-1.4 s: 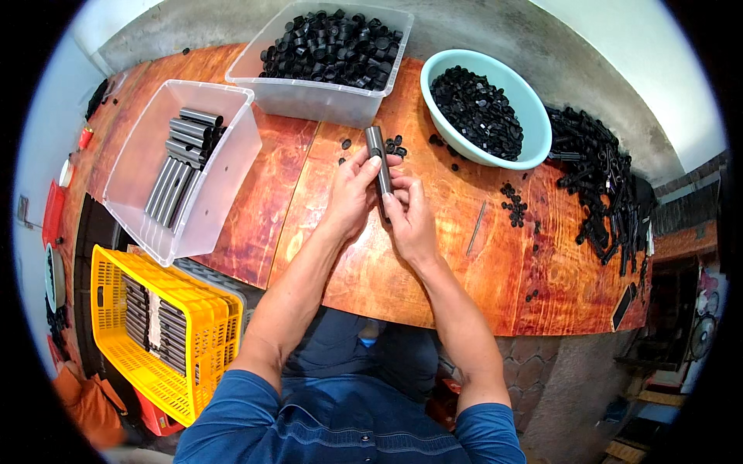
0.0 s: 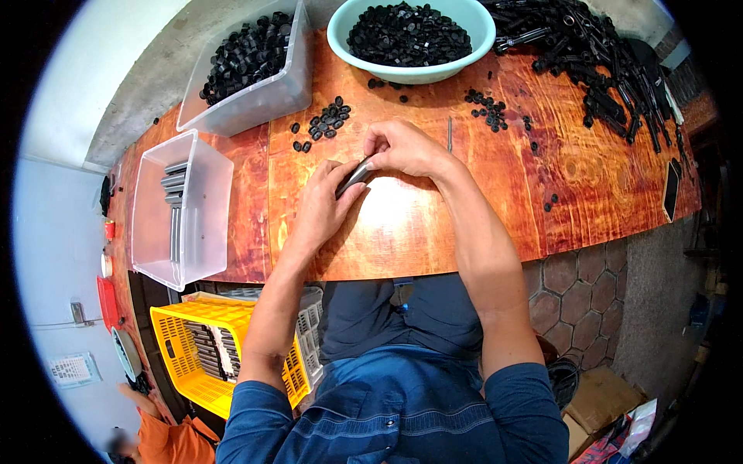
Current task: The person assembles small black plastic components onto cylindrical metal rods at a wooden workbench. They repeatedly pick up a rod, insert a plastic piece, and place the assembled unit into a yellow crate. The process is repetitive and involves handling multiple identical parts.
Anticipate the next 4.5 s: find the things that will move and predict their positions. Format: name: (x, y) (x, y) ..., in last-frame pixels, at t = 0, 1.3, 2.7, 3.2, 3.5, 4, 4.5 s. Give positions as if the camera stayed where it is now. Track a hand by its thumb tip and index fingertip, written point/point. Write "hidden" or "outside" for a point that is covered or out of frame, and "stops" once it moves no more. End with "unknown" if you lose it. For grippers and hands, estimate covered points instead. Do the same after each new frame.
gray metal tube with oval hole: (353, 177) (362, 185) (309, 185) (332, 179) stops
small black oval button: hidden hidden (346, 158) (326, 158) stops
left hand: (363, 188)/(357, 164) (372, 191)/(364, 174) (289, 165)/(310, 156) (315, 160)/(334, 158) (313, 159)/(333, 155) (313, 156)/(336, 160) (310, 158)/(337, 163)
right hand: (372, 163)/(372, 155) (352, 127)/(363, 127) (348, 158)/(344, 153) (328, 150)/(324, 147) (329, 156)/(329, 153) stops

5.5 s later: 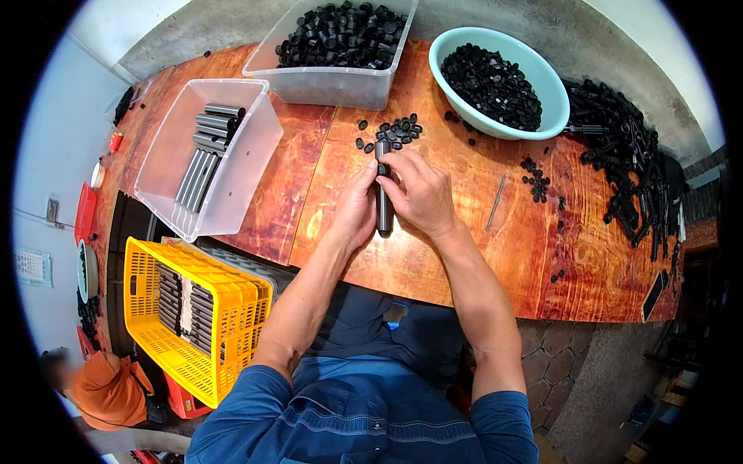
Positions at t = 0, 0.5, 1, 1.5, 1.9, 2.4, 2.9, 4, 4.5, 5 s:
gray metal tube with oval hole: (383, 190) (383, 189) (382, 193) (383, 194) (387, 195) (405, 187) (399, 190) (399, 194) (405, 200) (332, 232)
left hand: (368, 160)/(389, 156) (374, 160)/(391, 156) (375, 162)/(393, 166) (378, 162)/(397, 164) (403, 181)/(406, 178) (404, 199)/(408, 173) (400, 202)/(405, 177) (407, 202)/(406, 186) (408, 208)/(404, 194) (330, 212)/(344, 225)
right hand: (385, 177)/(388, 162) (384, 175)/(388, 159) (395, 166)/(398, 152) (409, 151)/(408, 144) (403, 160)/(401, 154) (419, 186)/(415, 176) (421, 193)/(418, 179) (405, 143)/(413, 146) (410, 140)/(416, 148) (435, 126)/(430, 144)

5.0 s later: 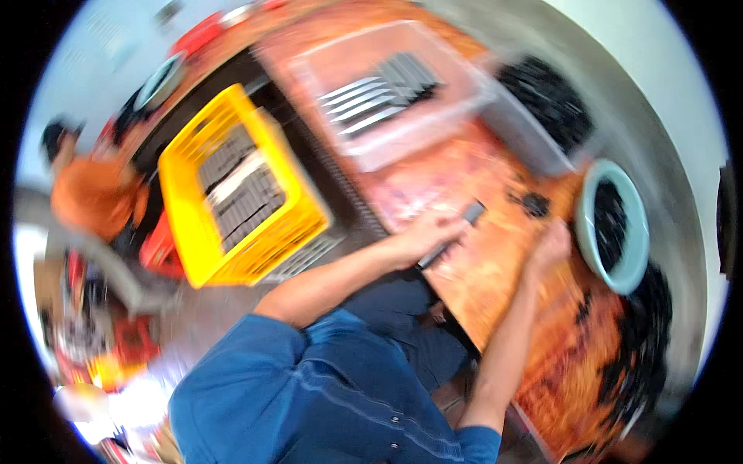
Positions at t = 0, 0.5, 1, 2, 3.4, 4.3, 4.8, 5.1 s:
gray metal tube with oval hole: (452, 235) (247, 193) (272, 176) (276, 181) hidden hidden hidden hidden
gray metal tube with oval hole: hidden hidden hidden hidden hidden (528, 188) (522, 199) (511, 190)
left hand: (464, 222)/(462, 237) (243, 175)/(250, 176) (273, 166)/(261, 156) (273, 173)/(264, 163) (384, 82)/(395, 84) (535, 176)/(536, 154) (521, 172)/(533, 181) (513, 165)/(529, 176)
right hand: (559, 220)/(546, 228) (565, 219)/(554, 231) (565, 222)/(555, 239) (562, 223)/(554, 237) (545, 216)/(537, 226) (547, 216)/(530, 219) (520, 226)/(517, 220) (525, 222)/(520, 221)

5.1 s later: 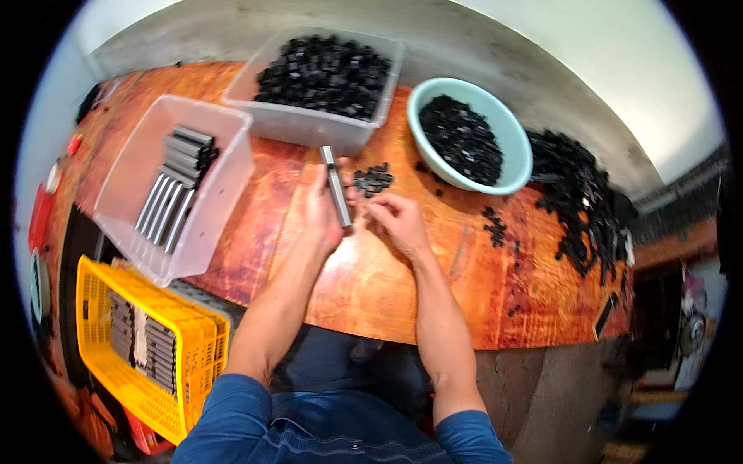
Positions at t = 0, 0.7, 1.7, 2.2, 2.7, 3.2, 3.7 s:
gray metal tube with oval hole: (337, 187) (368, 200) (380, 237) (369, 215) (363, 205) (353, 200) (354, 198)
long black plastic insert: hidden hidden (411, 241) (397, 212) (402, 262) (384, 269) (382, 270)
left hand: (321, 164)/(345, 160) (358, 176)/(380, 174) (403, 233)/(404, 231) (395, 207)/(391, 204) (346, 175)/(369, 181) (331, 172)/(350, 178) (330, 170)/(354, 174)
right hand: (370, 206)/(367, 207) (524, 179)/(535, 168) (418, 233)/(419, 209) (395, 231)/(399, 225) (402, 285)/(409, 276) (384, 290)/(394, 278) (382, 288)/(391, 274)

